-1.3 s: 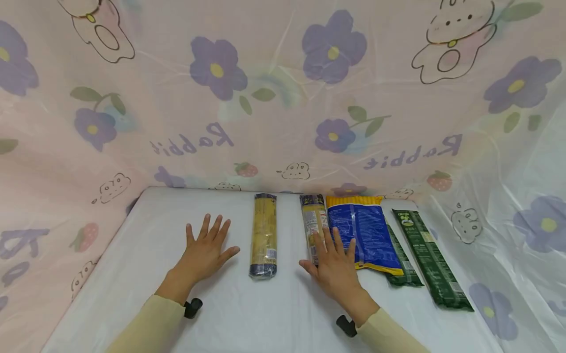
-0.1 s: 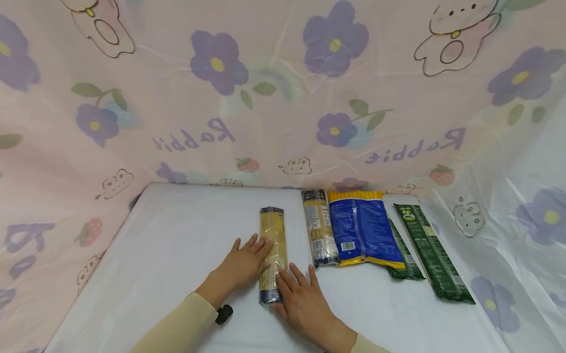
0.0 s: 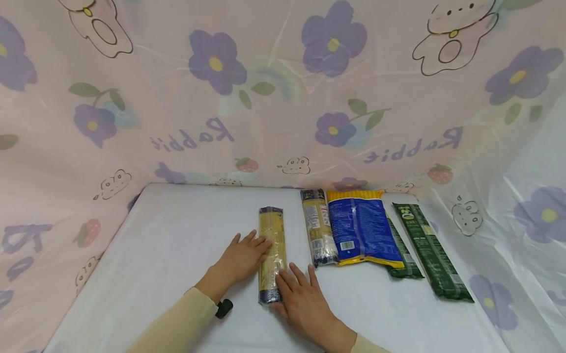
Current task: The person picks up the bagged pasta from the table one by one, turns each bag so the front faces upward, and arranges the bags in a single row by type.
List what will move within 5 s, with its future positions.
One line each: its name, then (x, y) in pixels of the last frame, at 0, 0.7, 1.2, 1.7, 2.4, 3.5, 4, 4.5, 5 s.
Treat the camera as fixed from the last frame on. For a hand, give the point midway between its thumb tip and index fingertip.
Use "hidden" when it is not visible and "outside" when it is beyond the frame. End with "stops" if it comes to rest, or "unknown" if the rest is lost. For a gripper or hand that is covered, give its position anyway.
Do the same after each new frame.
yellow spaghetti bag with navy label: (272, 255) (272, 254) (272, 253) (274, 249) (298, 226) (277, 225) (273, 226) (264, 234) (255, 245)
left hand: (270, 251) (285, 209) (281, 211) (281, 200) (305, 178) (277, 179) (265, 176) (251, 183) (241, 195)
right hand: (276, 292) (288, 294) (288, 296) (288, 295) (298, 266) (294, 263) (287, 262) (280, 272) (272, 281)

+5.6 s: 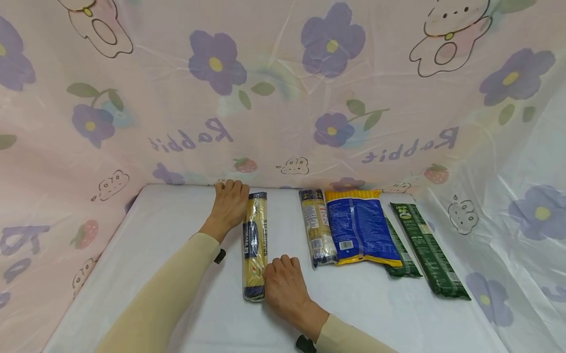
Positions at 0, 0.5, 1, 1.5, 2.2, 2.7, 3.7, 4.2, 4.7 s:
yellow spaghetti bag with navy label: (256, 245) (254, 246) (255, 249) (256, 250) (256, 250) (245, 248) (189, 245) (173, 247) (171, 248)
left hand: (243, 197) (243, 197) (252, 196) (261, 230) (267, 252) (252, 249) (189, 247) (173, 249) (176, 250)
right hand: (271, 279) (269, 279) (275, 271) (317, 236) stops

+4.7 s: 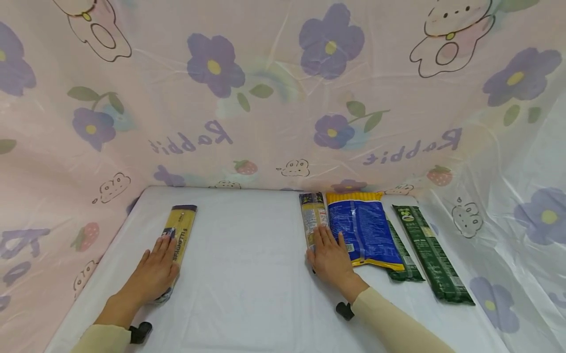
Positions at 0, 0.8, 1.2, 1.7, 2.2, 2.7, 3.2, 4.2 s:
clear spaghetti bag with dark ends: (316, 230) (287, 257) (282, 266) (286, 267) (286, 267) (289, 254) (297, 229) (292, 228)
left hand: (176, 253) (213, 243) (265, 224) (286, 219) (283, 218) (288, 199) (301, 184) (296, 184)
right hand: (313, 240) (286, 274) (289, 284) (306, 297) (305, 298) (306, 292) (307, 278) (307, 269)

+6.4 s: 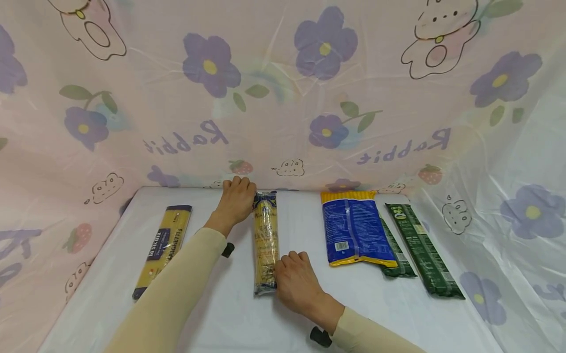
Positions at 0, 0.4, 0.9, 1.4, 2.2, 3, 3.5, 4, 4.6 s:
clear spaghetti bag with dark ends: (266, 243) (265, 243) (264, 243) (265, 251) (264, 250) (213, 250) stops
blue and yellow orecchiette bag: (356, 229) (356, 229) (356, 229) (356, 229) (356, 229) (356, 229) (356, 229) (341, 237) (297, 264)
left hand: (250, 196) (250, 197) (251, 196) (261, 207) (281, 247) (227, 249) stops
right hand: (280, 277) (279, 277) (278, 277) (296, 259) (345, 223) (345, 224) (340, 226) (322, 237) (274, 269)

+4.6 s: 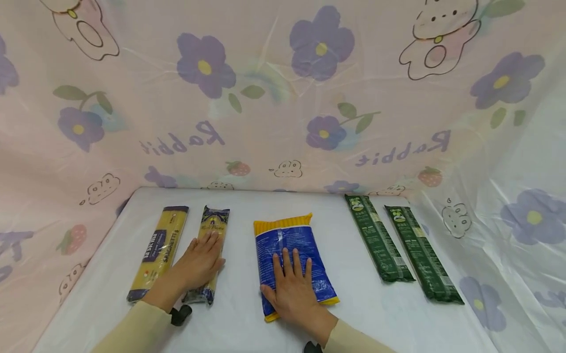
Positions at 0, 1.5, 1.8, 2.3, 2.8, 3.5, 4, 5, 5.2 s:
blue and yellow orecchiette bag: (293, 267) (288, 265) (287, 266) (289, 252) (304, 244) (298, 247) (297, 248) (284, 253) (279, 257)
left hand: (224, 249) (305, 219) (303, 215) (295, 196) (296, 187) (296, 196) (295, 201) (277, 201) (271, 203)
right hand: (270, 272) (325, 283) (323, 283) (319, 273) (318, 266) (308, 267) (305, 269) (278, 281) (268, 291)

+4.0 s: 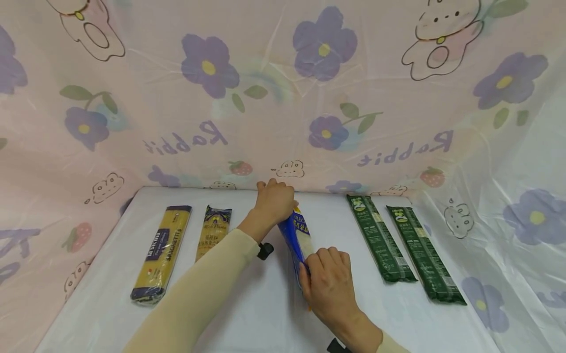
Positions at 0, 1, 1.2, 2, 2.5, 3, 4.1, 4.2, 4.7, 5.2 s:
blue and yellow orecchiette bag: (300, 247) (286, 252) (282, 256) (269, 262) (266, 254) stops
long green pasta bag: (381, 237) (381, 237) (381, 237) (381, 237) (381, 237) (381, 237) (381, 237) (378, 238) (370, 238) (346, 249)
left hand: (297, 201) (280, 201) (274, 203) (248, 219) (249, 210) (281, 236) (287, 255) unknown
right hand: (308, 268) (281, 280) (271, 289) (302, 274) (299, 269) (290, 275) (379, 239) (380, 241) (374, 246) (347, 261)

